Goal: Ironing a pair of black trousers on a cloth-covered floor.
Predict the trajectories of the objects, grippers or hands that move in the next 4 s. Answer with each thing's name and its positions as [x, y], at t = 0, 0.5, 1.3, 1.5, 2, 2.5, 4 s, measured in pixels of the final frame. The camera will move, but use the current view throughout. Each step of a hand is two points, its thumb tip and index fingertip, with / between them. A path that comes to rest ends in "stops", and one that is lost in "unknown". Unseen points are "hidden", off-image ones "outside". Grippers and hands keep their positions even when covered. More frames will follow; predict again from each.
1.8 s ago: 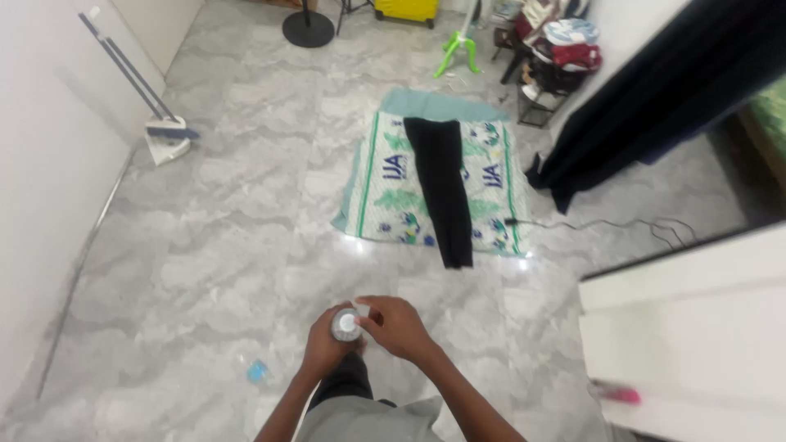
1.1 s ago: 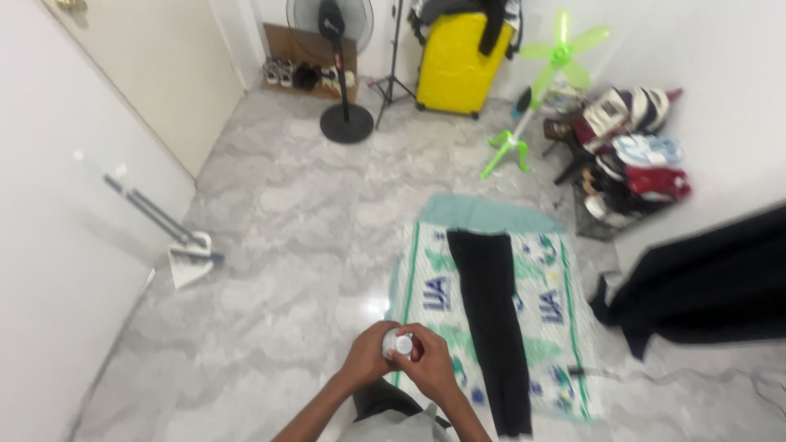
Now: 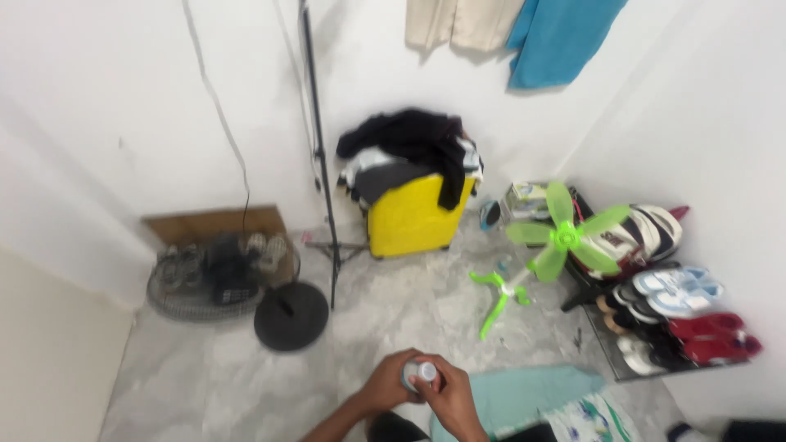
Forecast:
clear water bottle with blue label: [418, 374] [432, 241] [496, 133] [501, 143] [432, 207] hidden [509, 349]
blue and white iron: [490, 215] [490, 215] [490, 215] [490, 215] [492, 222] [491, 233] outside
right hand: [413, 381]/[418, 364] [439, 237]/[439, 232] [516, 172]/[505, 173] [493, 198]/[493, 203] [489, 214]/[493, 215] [487, 222]/[495, 228] outside

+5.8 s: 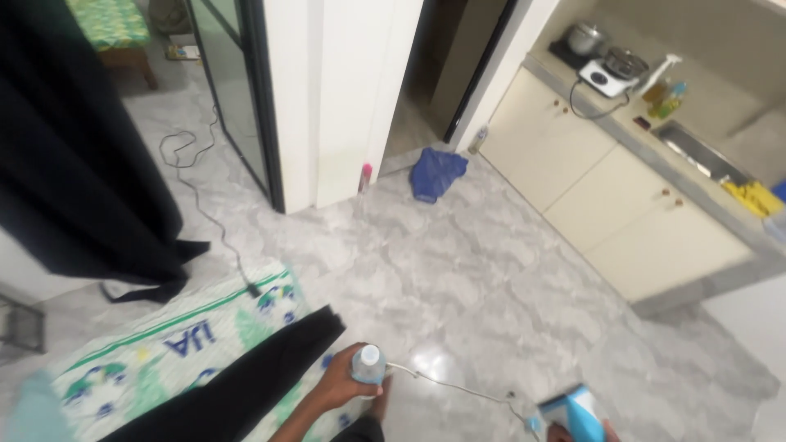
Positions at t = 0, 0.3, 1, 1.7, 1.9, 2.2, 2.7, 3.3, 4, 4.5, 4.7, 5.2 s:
clear water bottle with blue label: [367, 366] [402, 255] [351, 153] [260, 181] [247, 205] [240, 230] [216, 238] [201, 247] hidden hidden hidden [187, 260]
blue and white iron: hidden [544, 300] [378, 178] [303, 220] [301, 238] [285, 250] [279, 249] [274, 243] [246, 243] stops
black trousers: [233, 390] [233, 390] [233, 390] [233, 390] [233, 390] [233, 390] [233, 390] [233, 390] [266, 365] [224, 411] stops
left hand: [382, 394]/[378, 357] [411, 284]/[399, 257] [367, 183]/[346, 179] [290, 200]/[270, 206] [276, 218]/[260, 228] [268, 238]/[254, 250] [238, 249]/[219, 251] [219, 253]/[199, 263] [308, 325]/[302, 330] [269, 404]/[262, 415] stops

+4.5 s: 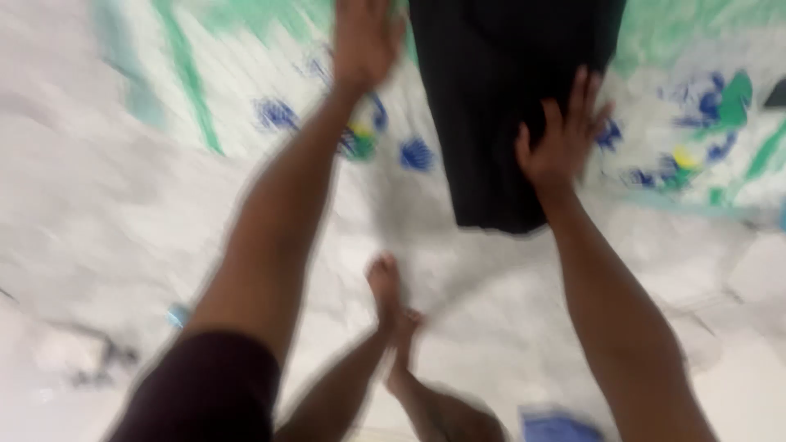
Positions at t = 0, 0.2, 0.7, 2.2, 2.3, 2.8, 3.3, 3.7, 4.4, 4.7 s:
white power strip with black cable: [776, 93] [776, 93] [776, 93] [776, 93] [776, 93] outside outside stops
left hand: [400, 22]/outside [391, 30]/outside [391, 38]/outside [409, 57]/outside [404, 67]/[392, 12] [375, 92]/[358, 49] [371, 83]/[348, 48] [387, 79]/[362, 30] [610, 247]/[651, 222] [619, 248]/[657, 224]
right hand: [522, 123]/[539, 102] [519, 135]/[538, 118] [510, 145]/[525, 127] [719, 132]/outside [696, 145]/[757, 132] outside outside [685, 238]/[721, 236] [676, 252]/[716, 250] [696, 259]/[732, 259]

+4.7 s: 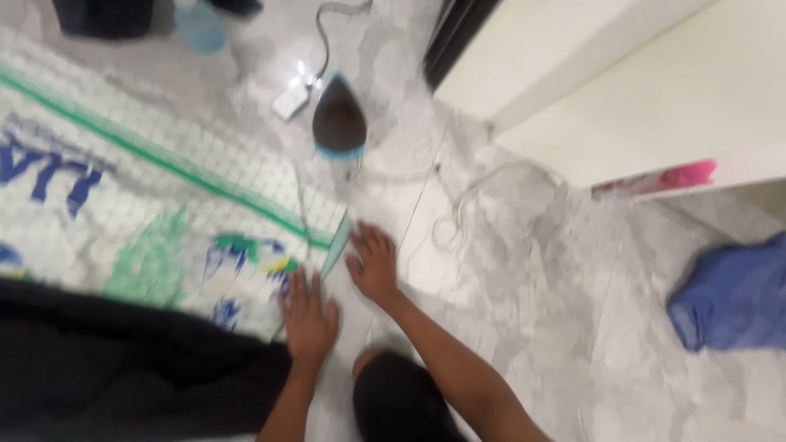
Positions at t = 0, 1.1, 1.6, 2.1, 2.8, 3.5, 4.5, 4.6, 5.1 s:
left hand: [333, 298]/[314, 271] [330, 301]/[311, 274] [340, 294]/[341, 274] [323, 296]/[329, 291] [302, 212]/[307, 206] [316, 258]/[303, 220] [310, 291]/[290, 266] stops
right hand: [366, 240]/[371, 218] [499, 250]/[492, 238] [354, 289]/[345, 289] [365, 77]/[325, 53] [466, 171]/[491, 132] [320, 149]/[320, 138] [294, 80]/[314, 85] [294, 84]/[311, 88] [288, 77]/[306, 83]

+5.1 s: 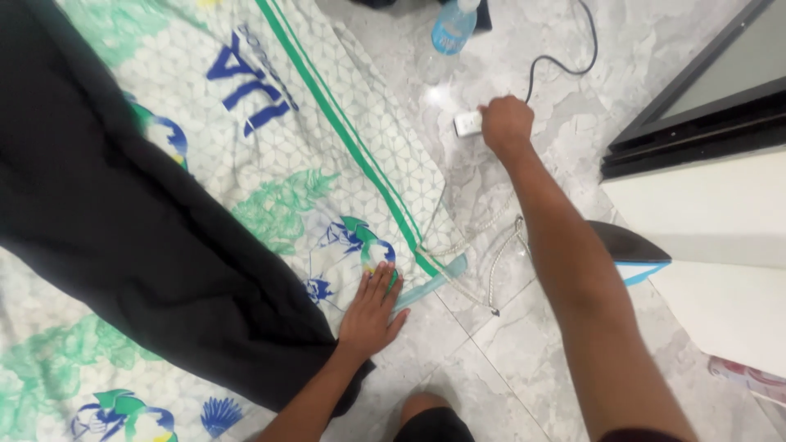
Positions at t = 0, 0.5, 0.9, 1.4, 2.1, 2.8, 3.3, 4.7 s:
blue and white iron: [621, 254] [621, 254] [575, 262] [415, 258] [375, 180] stops
black trousers: [141, 221] [141, 221] [141, 221] [141, 221] [141, 221] [141, 221] [141, 221] [174, 248]
left hand: [407, 311]/[399, 275] [406, 310]/[398, 274] [395, 342]/[375, 304] [284, 379]/[253, 381] outside [122, 431]/[78, 422] [155, 436]/outside [119, 295]/[91, 305]
right hand: [479, 104]/[490, 115] [644, 322]/[683, 298] [564, 275]/[565, 276] [419, 282]/[428, 262] [414, 256]/[436, 236] [397, 292]/[406, 256] [361, 342]/[373, 316] [401, 363]/[395, 341]

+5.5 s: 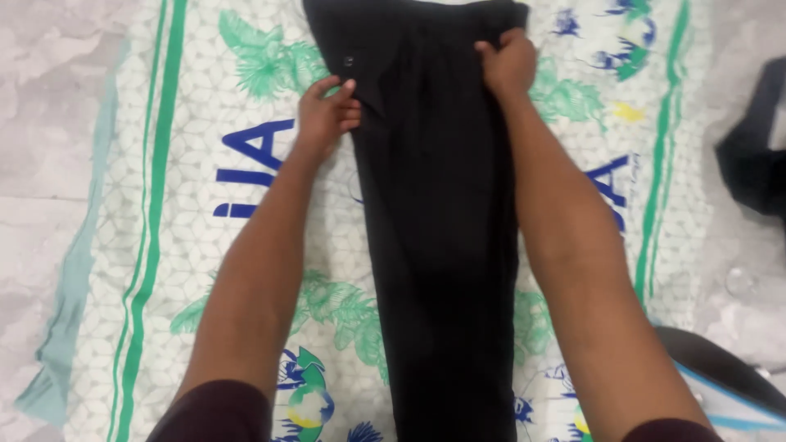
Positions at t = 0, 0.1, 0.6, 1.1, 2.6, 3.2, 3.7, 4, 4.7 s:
clear water bottle with blue label: outside outside outside outside outside outside [621, 372] [514, 374] [475, 359]
black trousers: [440, 209] [446, 206] [441, 200] [441, 197] [528, 291] stops
left hand: [352, 79]/[340, 76] [356, 75]/[343, 75] [348, 50]/[341, 62] [398, 220]/[377, 181] [522, 441]/[523, 394] outside/[708, 409] [617, 390]/[613, 345] [505, 398]/[507, 358] [452, 383]/[460, 351]
right hand: [485, 41]/[504, 47] [506, 17]/[514, 29] [520, 48]/[522, 60] [519, 43]/[520, 64] outside outside [699, 384]/[696, 361] [580, 351]/[573, 334] [539, 318]/[482, 323]

